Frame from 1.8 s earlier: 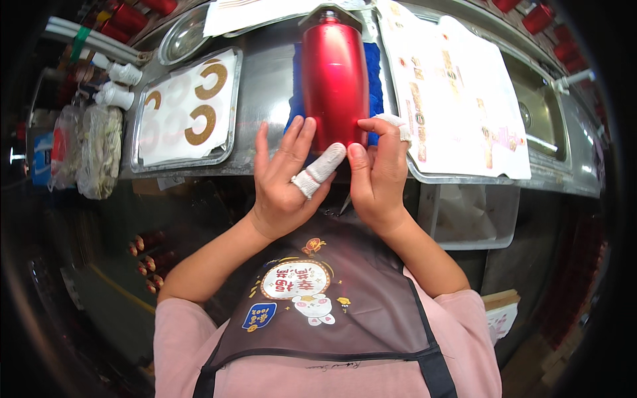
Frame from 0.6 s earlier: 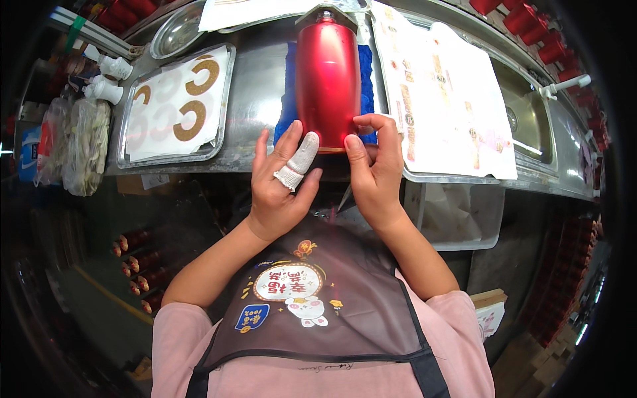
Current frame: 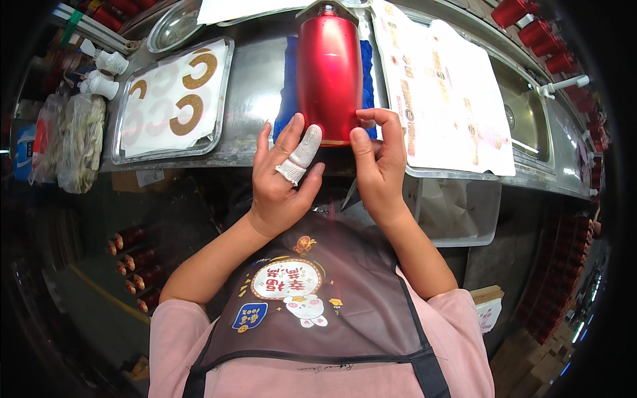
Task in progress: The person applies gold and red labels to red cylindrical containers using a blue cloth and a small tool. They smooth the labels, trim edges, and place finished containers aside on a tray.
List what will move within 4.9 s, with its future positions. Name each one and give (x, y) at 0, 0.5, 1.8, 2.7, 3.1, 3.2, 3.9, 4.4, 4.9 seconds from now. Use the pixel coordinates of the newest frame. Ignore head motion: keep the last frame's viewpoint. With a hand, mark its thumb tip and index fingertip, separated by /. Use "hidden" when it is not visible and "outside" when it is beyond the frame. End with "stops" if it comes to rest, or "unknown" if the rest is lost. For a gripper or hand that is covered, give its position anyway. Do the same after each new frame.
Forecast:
small blue scraper: (350, 196) (353, 199) (360, 229) (361, 233) stops
left hand: (314, 166)/(318, 131) (318, 149)/(318, 109) (318, 144)/(334, 112) stops
right hand: (346, 132)/(360, 115) (357, 136)/(362, 123) (360, 166)/(356, 141) (361, 171)/(356, 142) (360, 174)/(356, 142) (360, 174)/(356, 142) (361, 173)/(356, 143) stops

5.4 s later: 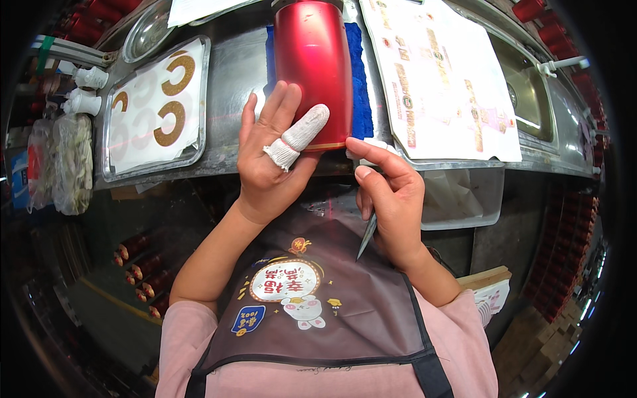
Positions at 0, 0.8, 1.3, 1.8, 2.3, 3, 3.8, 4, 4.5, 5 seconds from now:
small blue scraper: (367, 237) (370, 239) (374, 238) (376, 234) (378, 233) (374, 244) (375, 248) (379, 245) (379, 246) (360, 222)
right hand: (358, 171)/(349, 142) (359, 175)/(347, 146) (361, 172)/(349, 146) (361, 170)/(349, 147) (364, 168)/(350, 145) (363, 178)/(348, 147) (363, 182)/(346, 149) (367, 179)/(349, 148) (365, 179)/(345, 149) (350, 156)/(353, 153)

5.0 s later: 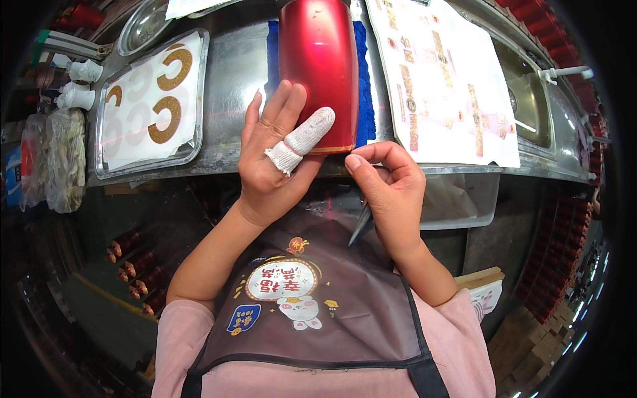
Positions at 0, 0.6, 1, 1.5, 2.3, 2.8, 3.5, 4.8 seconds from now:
left hand: (307, 148)/(324, 113) (310, 151)/(328, 116) (313, 153)/(331, 117) (310, 151)/(328, 116) (323, 159)/(317, 106) (336, 151)/(311, 79) (339, 151)/(313, 82) (294, 178)/(312, 146)
right hand: (352, 159)/(355, 155) (352, 152)/(357, 157) (363, 153)/(365, 156) (353, 152)/(358, 154) (358, 152)/(361, 156) (356, 150)/(358, 155) (362, 151)/(361, 142) (336, 143)/(346, 134)

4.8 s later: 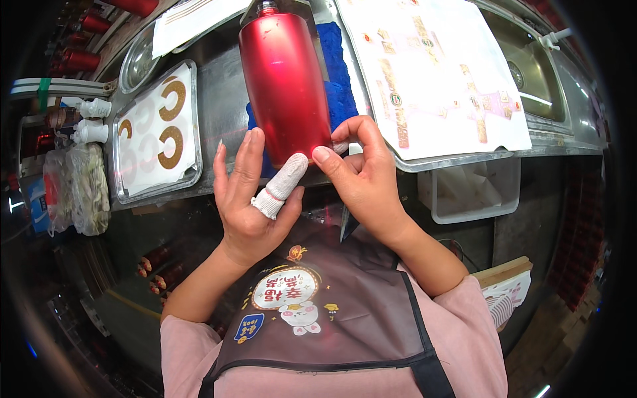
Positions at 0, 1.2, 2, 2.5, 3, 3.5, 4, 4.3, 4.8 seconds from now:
small blue scraper: (347, 223) (349, 248) (494, 102) (533, 110) (522, 131) (537, 130) (536, 147) (391, 56) (401, 142)
gold and red label decal: (483, 104) (483, 104) (483, 104) (483, 104) (493, 99) (494, 58) (198, 208) (293, 96) (294, 91)
left hand: (290, 190)/(298, 159) (301, 159)/(255, 107) (298, 163)/(289, 115) (307, 166)/(293, 118) (313, 164)/(303, 118) (322, 162)/(284, 99) (271, 162)/(218, 69) (276, 132)/(261, 88) (265, 130)/(254, 91)
right hand: (322, 152)/(333, 141) (339, 188)/(331, 166) (503, 56)/(504, 49) (515, 72)/(513, 86) (514, 89)/(517, 92) (512, 55)/(518, 60) (357, 30)/(370, 11) (288, 34)/(309, 29) (342, 100)/(338, 91)

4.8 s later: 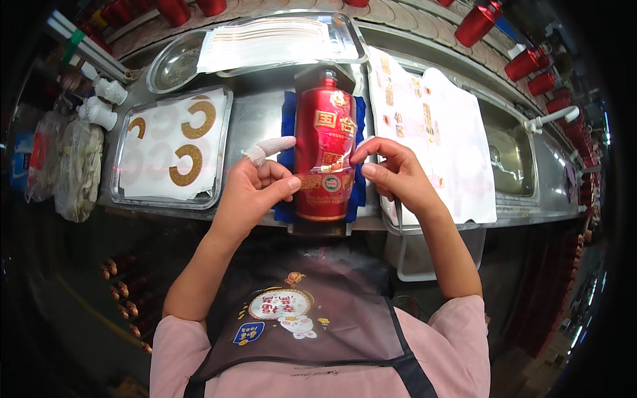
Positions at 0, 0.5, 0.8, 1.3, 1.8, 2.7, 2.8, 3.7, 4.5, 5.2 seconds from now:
small blue scraper: (398, 211) (406, 225) (400, 221) (378, 223) (377, 217) hidden hidden hidden hidden hidden
left hand: (296, 181)/(289, 142) (292, 185)/(288, 151) (288, 184)/(283, 152) (309, 177)/(280, 126) (313, 181)/(283, 128) (311, 202)/(294, 132) (313, 200)/(318, 152) (320, 204)/(325, 146) (309, 192)/(313, 137) unknown
right hand: (362, 172)/(357, 163) (356, 184)/(364, 183) (352, 181)/(357, 180) (329, 177)/(341, 114) (330, 168)/(339, 110) (340, 192)/(338, 143) (339, 197)/(339, 147) (332, 189)/(337, 130) (346, 189)/(345, 134) (345, 194)/(342, 139)

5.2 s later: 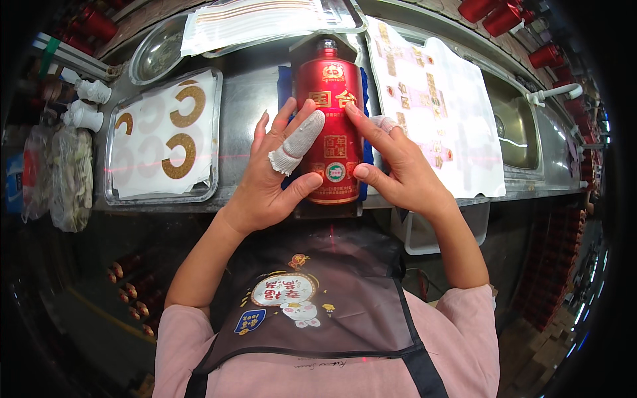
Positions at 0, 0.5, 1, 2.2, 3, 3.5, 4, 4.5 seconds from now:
right hand: (354, 173)/(347, 114) (357, 168)/(352, 106) (357, 165)/(358, 98) (348, 177)/(351, 104) (342, 175)/(343, 104) (341, 179)/(343, 107) (343, 182)/(342, 111) (348, 172)/(345, 105)

